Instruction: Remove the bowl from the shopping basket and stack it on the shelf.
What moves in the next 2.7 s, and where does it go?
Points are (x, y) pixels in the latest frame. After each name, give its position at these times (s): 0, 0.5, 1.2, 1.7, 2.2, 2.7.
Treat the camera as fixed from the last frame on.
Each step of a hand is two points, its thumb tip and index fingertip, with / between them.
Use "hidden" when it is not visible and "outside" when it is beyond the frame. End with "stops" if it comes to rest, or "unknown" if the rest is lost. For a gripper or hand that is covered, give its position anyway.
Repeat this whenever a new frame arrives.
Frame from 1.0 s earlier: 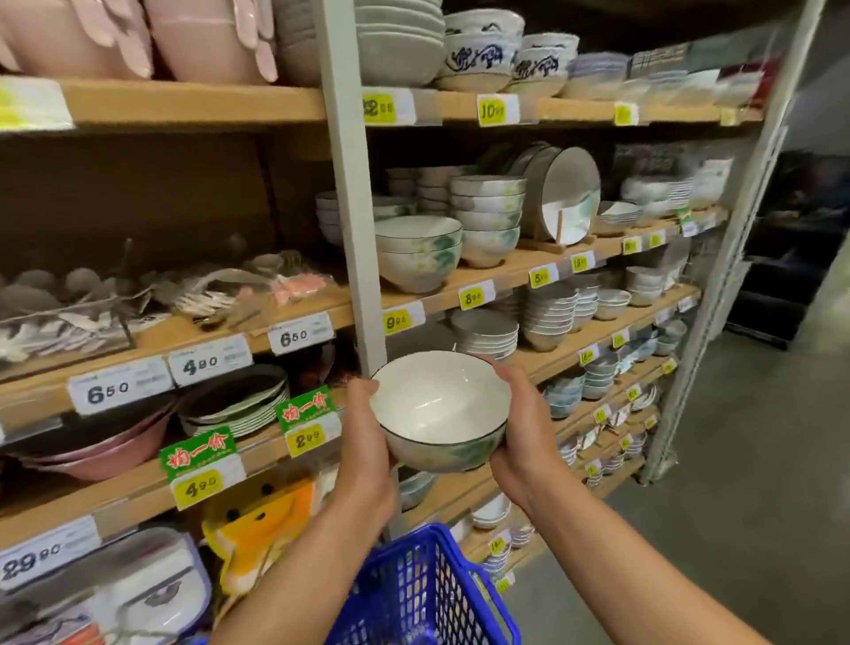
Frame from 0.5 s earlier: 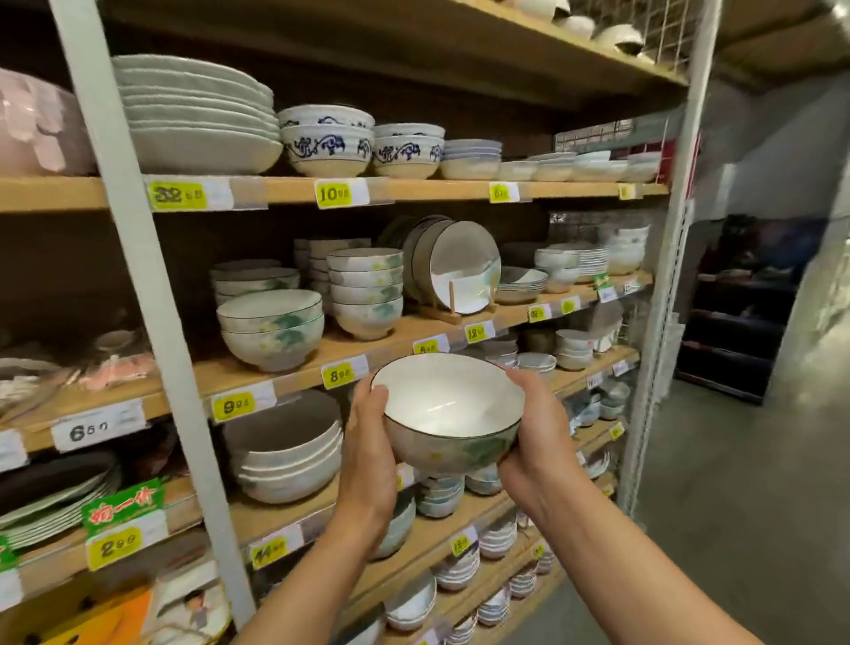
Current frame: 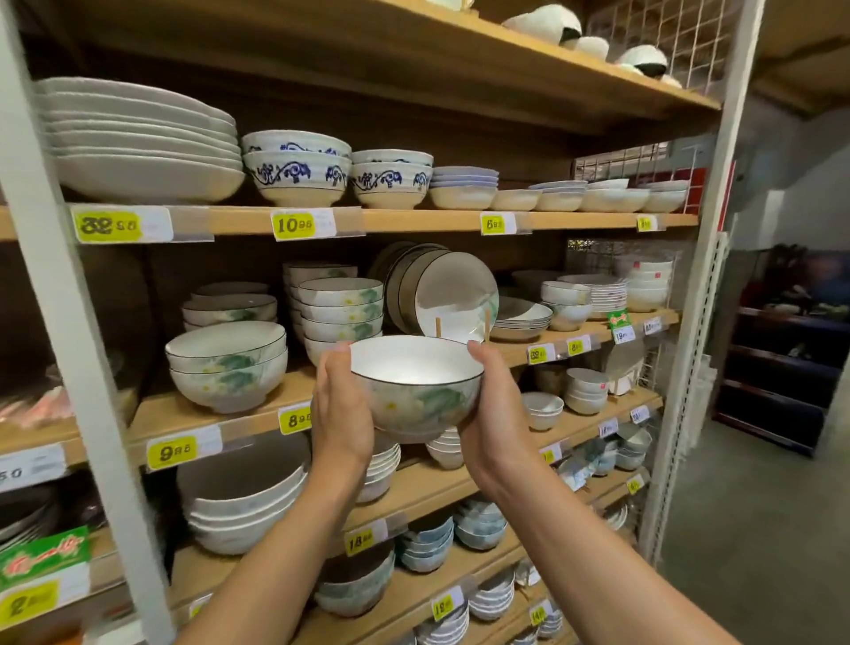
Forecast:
white bowl with green floral pattern: (414, 387) (363, 292) (352, 264) (338, 273) (343, 282) (343, 281)
left hand: (338, 344)/(368, 338) (310, 251)/(336, 260) (310, 251)/(328, 259) (306, 255)/(317, 265) (296, 267)/(298, 276) (294, 264)/(285, 275)
right hand: (464, 346)/(448, 344) (401, 262)/(387, 268) (386, 234)/(368, 235) (377, 245)/(358, 255) (377, 253)/(355, 272) (377, 252)/(347, 282)

